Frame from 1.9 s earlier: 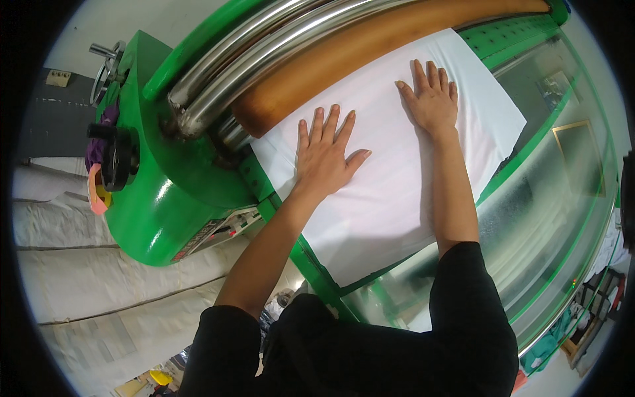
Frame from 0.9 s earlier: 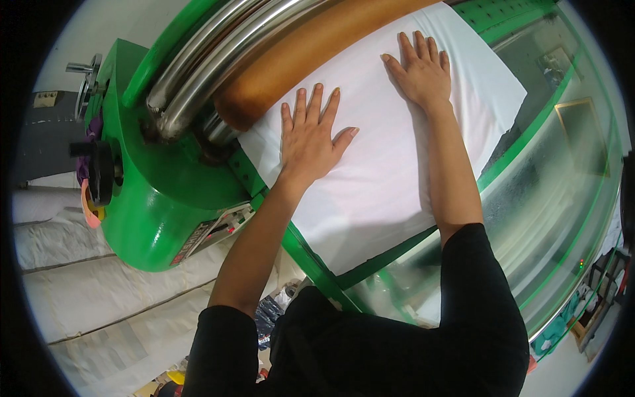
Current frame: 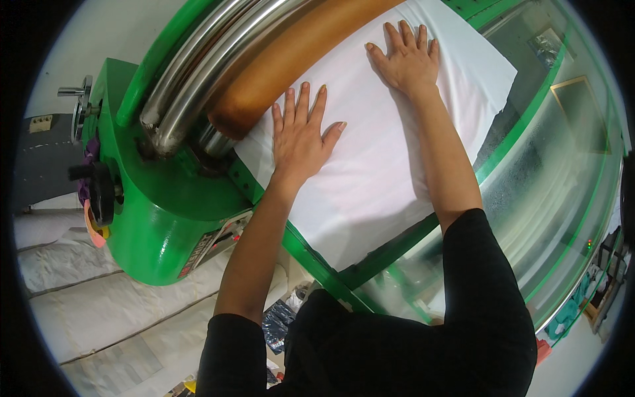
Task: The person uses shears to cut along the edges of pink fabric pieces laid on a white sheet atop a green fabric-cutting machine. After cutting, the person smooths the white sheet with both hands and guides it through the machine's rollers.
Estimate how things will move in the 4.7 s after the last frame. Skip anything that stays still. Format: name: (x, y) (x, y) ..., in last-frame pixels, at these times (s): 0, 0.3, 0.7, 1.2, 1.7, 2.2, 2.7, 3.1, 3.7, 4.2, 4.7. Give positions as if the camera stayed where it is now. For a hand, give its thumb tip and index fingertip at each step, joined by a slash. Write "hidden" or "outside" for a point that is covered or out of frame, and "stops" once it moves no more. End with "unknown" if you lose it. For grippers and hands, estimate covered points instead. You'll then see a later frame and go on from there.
white fabric sheet: (365, 127) (366, 124) (377, 123) (374, 130) (370, 128) (373, 127) (375, 122) (372, 121) (373, 117) (368, 113) (366, 109)
left hand: (340, 125)/(321, 89) (347, 134)/(324, 98) (373, 167)/(353, 121) (375, 167)/(360, 124) (369, 166)/(354, 124) (365, 164)/(349, 122) (356, 162)/(346, 121) (362, 164)/(359, 125) (360, 166)/(361, 130) (375, 200)/(372, 161) (380, 208)/(383, 169)
right hand: (369, 48)/(392, 24) (369, 48)/(393, 23) (405, 83)/(433, 52) (408, 83)/(427, 51) (403, 80)/(423, 49) (400, 79)/(425, 47) (402, 79)/(432, 48) (402, 80)/(433, 47) (404, 80)/(434, 47) (412, 108)/(436, 63) (409, 127)/(434, 71)

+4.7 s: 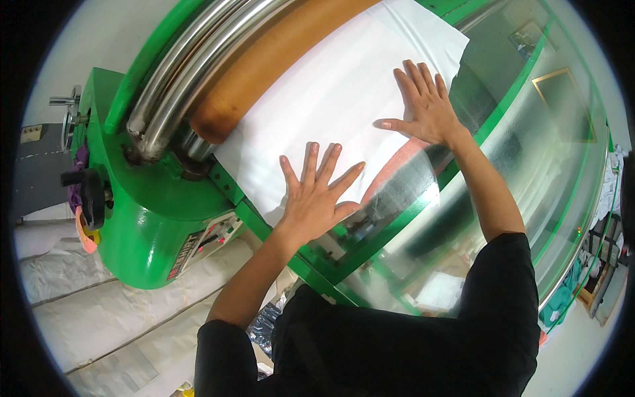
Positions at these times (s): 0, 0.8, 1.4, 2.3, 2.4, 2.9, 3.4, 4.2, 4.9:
white fabric sheet: (339, 109) (337, 113) (347, 109) (342, 108) (342, 107) (343, 107) (322, 114) (317, 112) (316, 107)
left hand: (357, 203)/(358, 165) (358, 208)/(341, 166) unknown
right hand: (382, 124)/(406, 68) (391, 127)/(430, 63) (398, 122)/(429, 60) (398, 102)/(428, 55) (397, 90)/(430, 53) (400, 85)/(429, 52) unknown

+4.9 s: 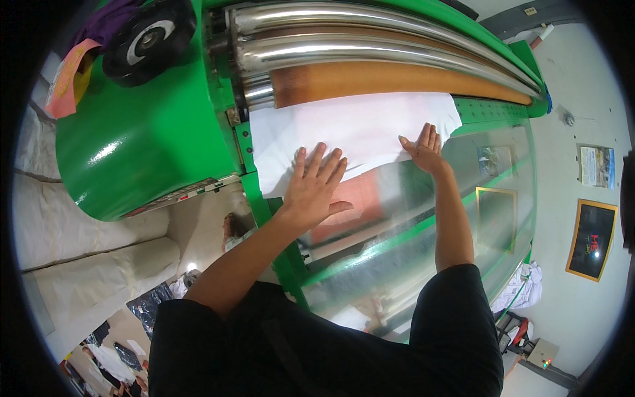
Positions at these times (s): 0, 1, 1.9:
left hand: (351, 206)/(343, 161) (366, 166)/(384, 142) (362, 167)/(378, 139)

